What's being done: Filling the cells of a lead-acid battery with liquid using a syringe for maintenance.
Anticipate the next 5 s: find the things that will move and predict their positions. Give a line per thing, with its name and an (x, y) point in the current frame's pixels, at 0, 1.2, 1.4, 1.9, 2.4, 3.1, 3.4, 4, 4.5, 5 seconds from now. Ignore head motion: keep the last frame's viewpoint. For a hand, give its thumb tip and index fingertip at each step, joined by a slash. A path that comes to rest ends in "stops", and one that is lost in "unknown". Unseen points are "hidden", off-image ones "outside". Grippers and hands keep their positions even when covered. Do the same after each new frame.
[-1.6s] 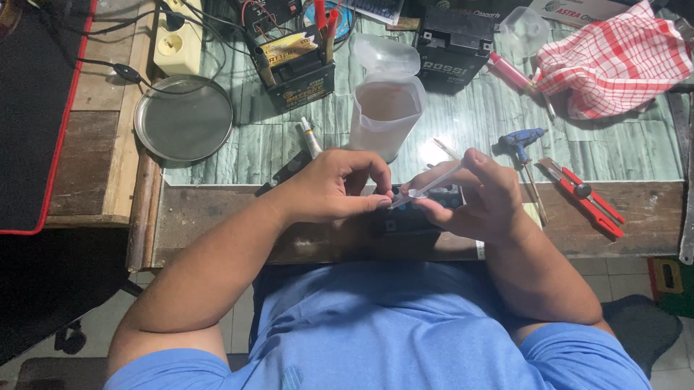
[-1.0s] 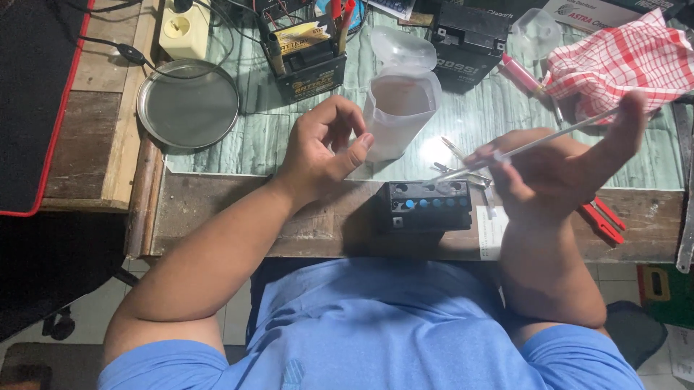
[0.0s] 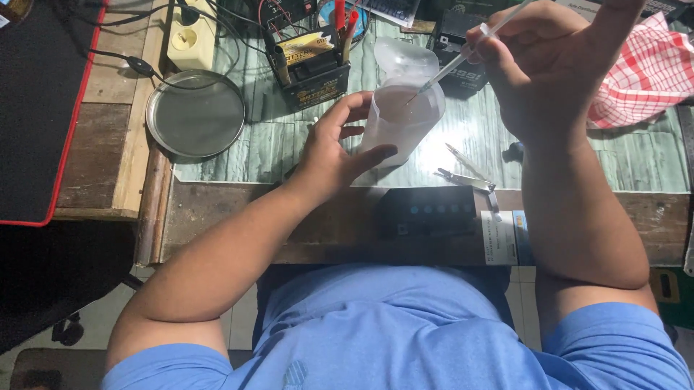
thin clear plastic syringe: (468, 50) (486, 42) (534, 49) (467, 189) (452, 194) (425, 201) (434, 199) (448, 198) (468, 192) (467, 195)
left hand: (395, 150)/(378, 97) (394, 151)/(377, 98) (390, 152)/(372, 96) (369, 160)/(361, 153) (388, 179)/(380, 177) (414, 211)/(422, 194) (415, 209)/(425, 196) (414, 211)/(404, 189) stops
right hand: (477, 35)/outside (509, 17)/(549, 16) (583, 28)/(603, 19) (474, 190)/(501, 176) (466, 194)/(489, 181) (431, 205)/(437, 191) (439, 197)/(443, 190) (469, 195)/(505, 189) (514, 176)/(575, 171) (508, 188)/(566, 170)

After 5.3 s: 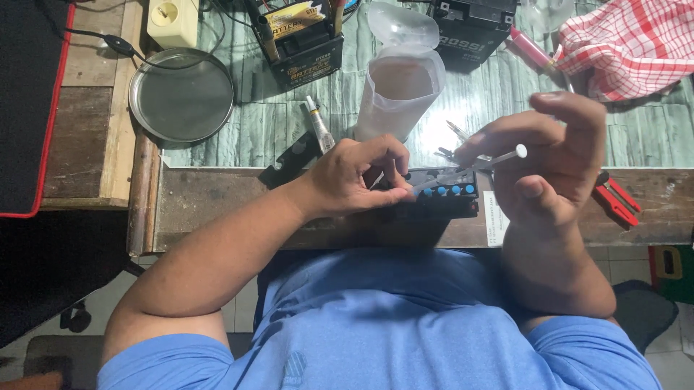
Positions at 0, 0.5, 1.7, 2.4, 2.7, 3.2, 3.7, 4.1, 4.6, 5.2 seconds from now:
thin clear plastic syringe: (466, 171) (452, 172) (451, 172) (450, 172) (450, 173) (450, 175) (446, 177) (436, 181) (434, 183) (442, 183)
left hand: (411, 198)/(400, 173) (406, 190)/(406, 168) (403, 191)/(418, 173) (403, 192)/(416, 176) (404, 192)/(415, 178) (404, 192)/(416, 178) (404, 192)/(414, 178) (404, 190)/(412, 177) (393, 180)/(412, 178) (410, 194)/(422, 189)
right hand: (524, 180)/(538, 109) (443, 194)/(457, 128) (434, 190)/(437, 138) (480, 161)/(465, 120) (478, 161)/(464, 117) (456, 201)/(568, 111) (432, 187)/(521, 131) (424, 183)/(462, 156) (425, 181)/(445, 168) (457, 177)/(476, 174)

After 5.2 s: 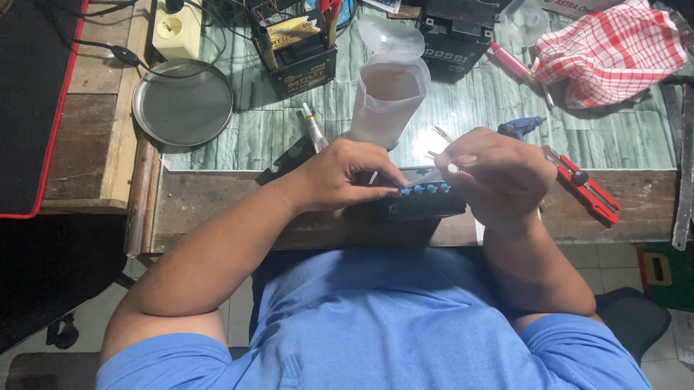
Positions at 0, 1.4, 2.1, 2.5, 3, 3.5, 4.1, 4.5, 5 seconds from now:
left hand: (400, 189)/(411, 184) (395, 195)/(406, 185) (395, 193)/(405, 184) (395, 194)/(405, 185) (394, 192)/(405, 183) (395, 188)/(408, 182) (395, 189)/(409, 182) (395, 189)/(409, 180) (385, 181)/(405, 175)
right hand: (443, 170)/(459, 166) (444, 182)/(481, 139) (434, 184)/(488, 125) (430, 184)/(476, 137) (430, 183)/(475, 145) (428, 180)/(482, 129) (428, 184)/(482, 132) (415, 185)/(476, 129) (422, 186)/(484, 128)

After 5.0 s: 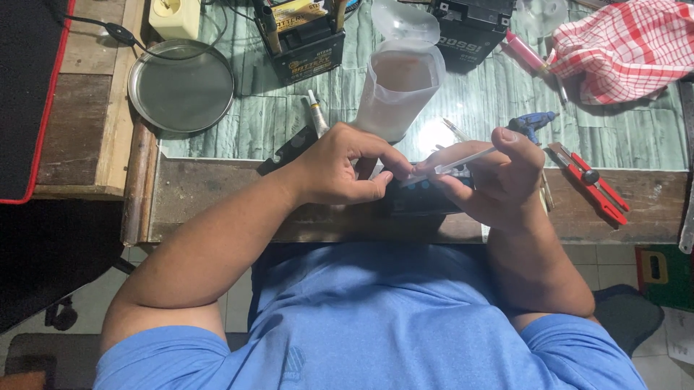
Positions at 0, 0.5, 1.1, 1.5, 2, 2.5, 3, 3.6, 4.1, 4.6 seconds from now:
thin clear plastic syringe: (444, 168) (444, 169) (443, 169) (444, 169) (442, 168) (443, 168) (443, 168) (459, 163) (480, 153) (506, 144)
left hand: (391, 176)/(412, 171) (386, 164)/(395, 168) stops
right hand: (429, 182)/(501, 125) (427, 183)/(498, 124) (430, 183)/(501, 126) (431, 181)/(501, 125) (435, 179)/(500, 123) (438, 180)/(499, 128) (436, 179)/(494, 131) (452, 164)/(492, 138) (466, 156)/(545, 105) (492, 145)/(591, 100)

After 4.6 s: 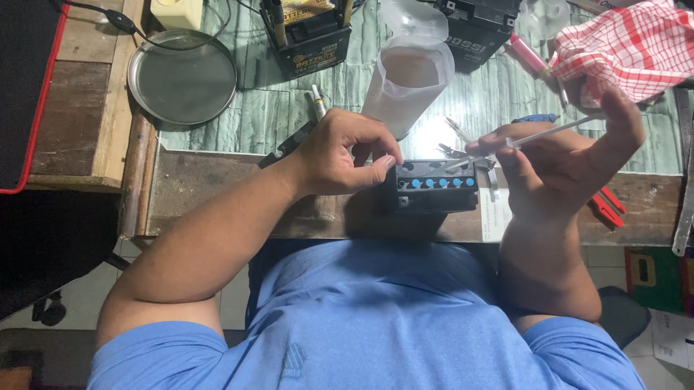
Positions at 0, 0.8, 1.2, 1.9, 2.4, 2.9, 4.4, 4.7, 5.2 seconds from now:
thin clear plastic syringe: (515, 143) (476, 6) outside (463, 10) (458, 14) (456, 19) hidden (490, 149) (455, 164)
left hand: (392, 161)/(397, 164) (394, 162)/(396, 165) (392, 162)/(397, 164) (391, 167)/(398, 162) (386, 156)/(395, 161) (386, 156)/(394, 160) (393, 163)/(392, 168) (383, 177)/(370, 178) (378, 170)/(383, 170)
right hand: (499, 144)/(604, 100) outside outside outside outside outside unknown

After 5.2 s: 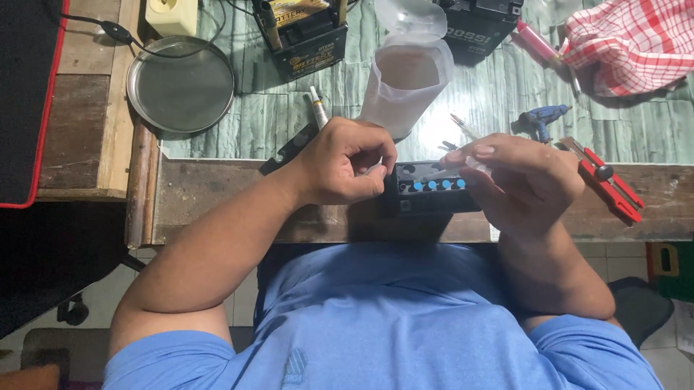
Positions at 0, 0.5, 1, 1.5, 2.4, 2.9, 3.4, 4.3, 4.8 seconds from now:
thin clear plastic syringe: (458, 168) (426, 180) (433, 180) (444, 177) (458, 175) (465, 175) (474, 174) (472, 165) (464, 169)
left hand: (379, 174)/(383, 175) (390, 174)/(391, 172) (411, 190)/(424, 161) (412, 191)/(413, 160) (408, 188)/(403, 167) (410, 188)/(402, 168) (410, 190)/(401, 169) (409, 187)/(399, 168) (400, 183)/(399, 168)
right hand: (462, 168)/(479, 152) (428, 185)/(431, 170) (445, 173)/(454, 169) (461, 176)/(496, 162) (485, 175)/(539, 155) (498, 173)/(560, 153) (515, 169)/(585, 153) (505, 181)/(567, 132) (481, 194)/(450, 143)

